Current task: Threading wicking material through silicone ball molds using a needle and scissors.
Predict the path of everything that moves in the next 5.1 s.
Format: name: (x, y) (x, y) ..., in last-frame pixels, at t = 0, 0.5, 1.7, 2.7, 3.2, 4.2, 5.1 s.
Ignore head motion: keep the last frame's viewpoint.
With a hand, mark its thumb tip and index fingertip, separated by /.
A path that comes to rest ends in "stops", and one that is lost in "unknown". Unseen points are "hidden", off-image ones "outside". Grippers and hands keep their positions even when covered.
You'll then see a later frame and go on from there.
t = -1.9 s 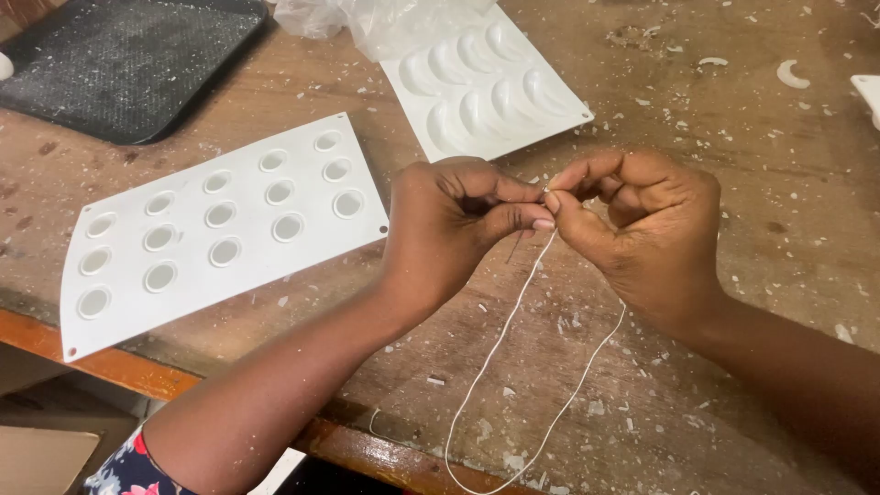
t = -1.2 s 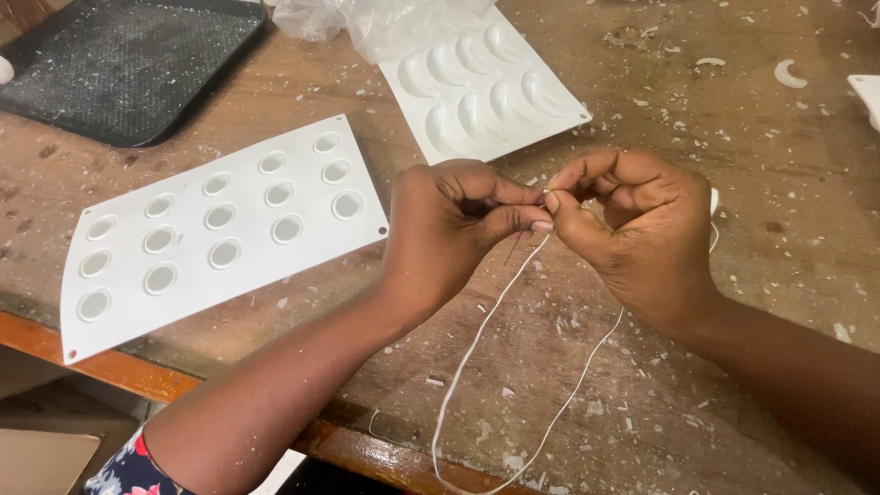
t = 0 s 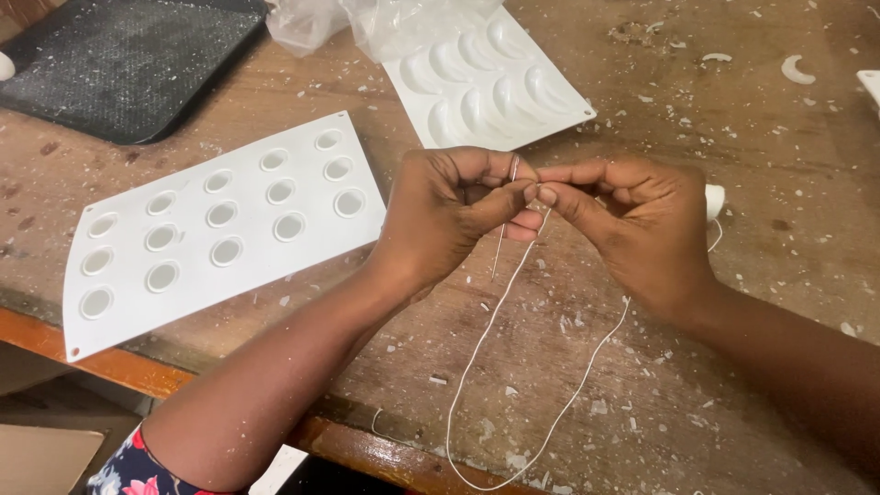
long metal needle: (503, 227) (516, 186) (516, 231) (523, 239) (541, 225) (538, 221) (532, 221)
white wick string: (466, 374) (475, 371) (470, 374) (479, 375) (514, 376) (503, 373) (491, 372)
left hand: (523, 186)/(534, 180) (522, 183)/(531, 168) (536, 202)/(536, 199) (539, 207)/(536, 207) (539, 192)/(541, 174) (546, 202)/(518, 170) (518, 182)/(515, 170)
right hand: (553, 191)/(546, 173) (560, 190)/(551, 190) (557, 189)/(552, 181) (559, 196)/(551, 190) (565, 189)/(553, 191) (553, 196)/(531, 194) (542, 213)/(524, 204)

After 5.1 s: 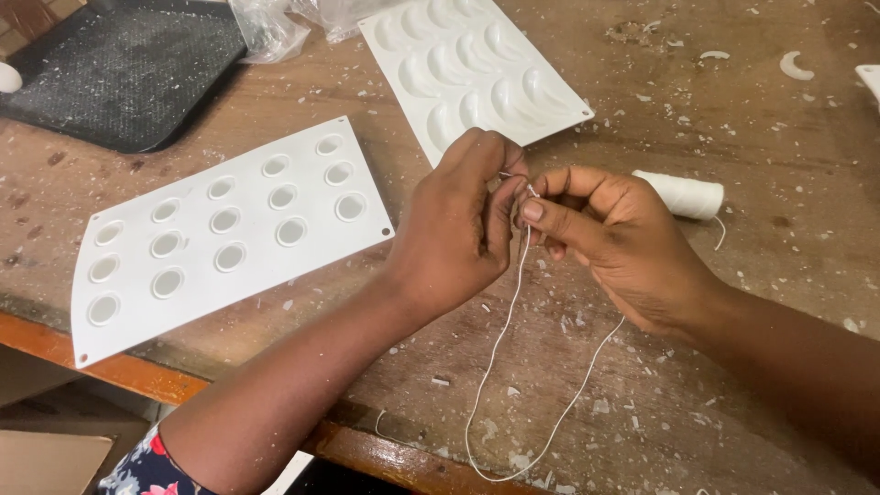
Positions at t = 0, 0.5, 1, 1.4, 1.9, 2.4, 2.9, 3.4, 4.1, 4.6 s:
long metal needle: (528, 220) (531, 228) (537, 243) (537, 241) (541, 240) (542, 217) (532, 191) (530, 224) (535, 194) (599, 147)
white wick string: (488, 371) (483, 371) (498, 374) (504, 374) (496, 372) (496, 372) (496, 373) (492, 379) (496, 373) (513, 368)
left hand: (512, 181)/(510, 169) (512, 174)/(518, 179) (504, 166)/(504, 169) (514, 168)/(513, 144) (511, 170)/(508, 174) (468, 177)/(478, 164) (509, 175)/(502, 172) (524, 188)/(512, 180) (519, 183)/(516, 180) (518, 204)/(526, 196)
right hand: (537, 211)/(519, 203) (541, 204)/(524, 202) (535, 211)/(524, 212) (540, 205)/(527, 206) (532, 213)/(521, 209) (544, 215)/(544, 215) (546, 203)/(532, 182) (544, 211)/(530, 195) (541, 201)/(512, 230) (589, 157)/(571, 170)

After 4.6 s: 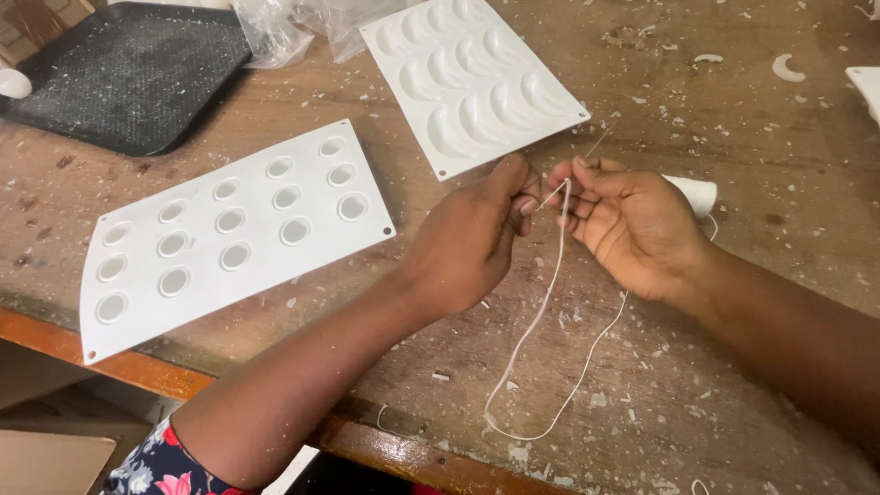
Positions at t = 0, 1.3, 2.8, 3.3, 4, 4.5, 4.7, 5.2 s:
white silicone ball mold: (231, 235) (239, 229) (491, 188) (503, 193) (522, 207) (543, 232) (555, 236) (544, 197)
long metal needle: (591, 151) (498, 185) (585, 149) (581, 167) (577, 172) (600, 198) (598, 206) (606, 207)
white wick string: (509, 368) (532, 350) (574, 309) (582, 315) (590, 322) (590, 327) stops
left hand: (513, 207)/(521, 198) (377, 215)/(367, 181) (521, 155)/(527, 137) (512, 145)/(528, 131) (535, 172)/(532, 145) (565, 205)/(559, 171) (572, 212)/(558, 178) (571, 246)/(606, 198)
right hand: (582, 161)/(564, 174) (523, 217)/(509, 222) (623, 184)/(587, 146) (639, 213)/(600, 176) (631, 221)/(609, 196) (612, 230)/(604, 202) (611, 224)/(615, 216) (644, 144)/(638, 129)

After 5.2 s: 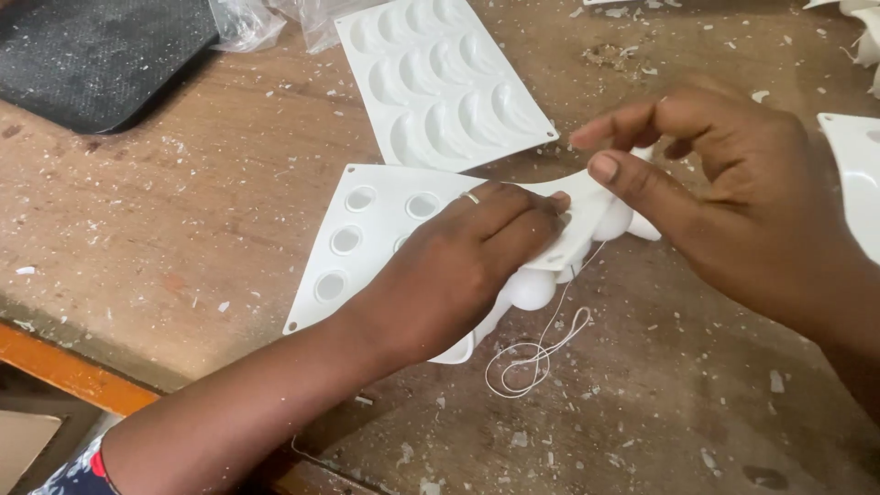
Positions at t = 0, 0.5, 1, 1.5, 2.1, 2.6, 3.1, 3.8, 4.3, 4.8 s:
white silicone ball mold: (440, 227) (444, 228) (447, 226) (448, 239) (467, 249) (465, 247) (463, 258) (454, 263) stops
long metal needle: (563, 228) (570, 230) (575, 237) (579, 244) (686, 80) (825, 142) hidden hidden (757, 436) (776, 466)
white wick string: (536, 355) (533, 356) (532, 359) (537, 361) (637, 204) (735, 229) (583, 444) (630, 397) (677, 430) (681, 443)
left hand: (523, 265)/(560, 219) (530, 281)/(563, 244) (530, 286)/(559, 267) (563, 314)/(580, 277) (577, 344)/(595, 313) (543, 331)/(589, 298) (563, 306)/(597, 276) (592, 319)/(603, 293) (590, 333)/(603, 299) (589, 334)/(603, 300)
right hand: (602, 166)/(599, 150) (589, 240)/(580, 222) (584, 267)/(585, 256) (582, 222)/(587, 231) (676, 93)/(659, 122) outside outside/(807, 185) (672, 415)/(720, 436) outside outside

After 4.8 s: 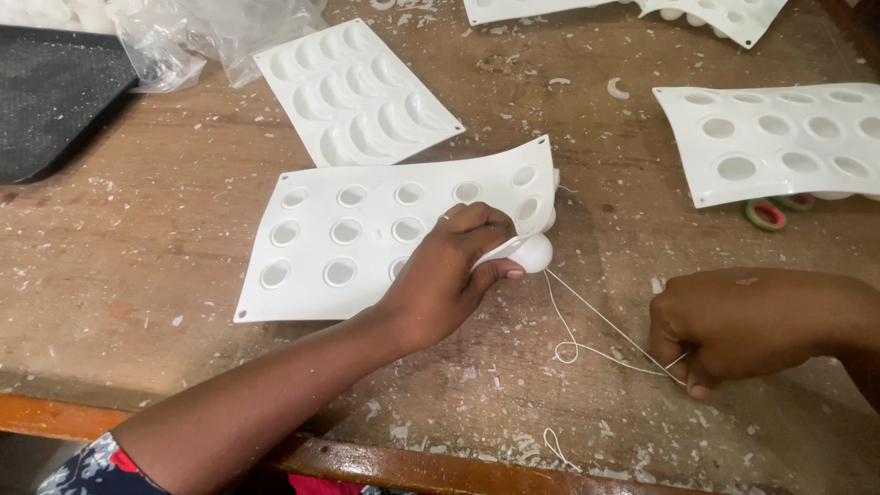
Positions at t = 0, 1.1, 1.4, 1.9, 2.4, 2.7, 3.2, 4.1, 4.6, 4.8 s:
long metal needle: (675, 363) (686, 304) stops
white wick string: (588, 330) (613, 275) stops
green-handled scissors: (770, 209) (756, 198) (730, 214) (720, 221) (726, 228) (726, 254) (697, 223) (606, 331) (601, 328) (599, 328)
left hand: (515, 272)/(521, 243) (509, 261)/(523, 244) (509, 267)/(523, 250) (520, 270)/(520, 250) (514, 255)/(518, 228) (514, 253)/(517, 226) (509, 246)/(505, 218) (522, 265)/(522, 242) (524, 278)/(528, 251) (524, 278)/(531, 252)
right hand: (698, 400)/(719, 387) (759, 213)/(794, 228) (737, 264)/(765, 257) (713, 245)/(754, 252) (728, 263)/(788, 271) (743, 284)/(785, 288) (702, 275)/(655, 272) (654, 323)/(615, 433) (643, 323)/(615, 425) (638, 322)/(620, 422)

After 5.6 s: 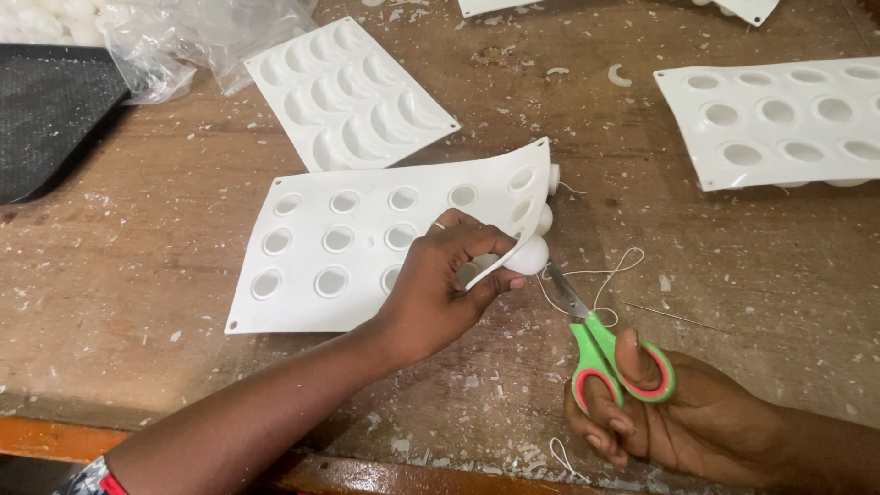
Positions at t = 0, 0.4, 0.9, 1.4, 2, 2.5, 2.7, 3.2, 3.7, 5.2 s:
white silicone ball mold: (389, 239) (389, 239) (387, 241) (396, 256) (391, 260) (391, 260) (391, 260) (362, 237) (353, 229) (353, 229)
long metal needle: (678, 319) (678, 319) (678, 319) (678, 319) (678, 319) (678, 319) (678, 319) (627, 307) (517, 205) (515, 122)
white wick string: (606, 278) (606, 278) (606, 278) (606, 278) (606, 278) (606, 278) (606, 278) (606, 278) (545, 218) (555, 219)
green-handled scissors: (594, 336) (600, 322) (703, 230) (735, 238) (733, 254) (716, 254) (735, 249) stops
left hand: (510, 284)/(522, 257) (512, 284)/(520, 256) (463, 300)/(508, 256) (523, 362)/(515, 314) (475, 282)/(506, 267) (489, 328)/(513, 318) (526, 355)/(554, 300) (499, 327)/(490, 284) (514, 208)/(530, 224) (517, 217)/(525, 213)
right hand: (631, 325)/(627, 423) (641, 300)/(629, 412) (718, 267)/(741, 244) (774, 271)/(802, 249) (771, 284)/(775, 275) (723, 253)/(720, 246) (643, 309)/(644, 296) (625, 324)/(631, 303) (521, 291)/(524, 279) (542, 214)/(540, 218)

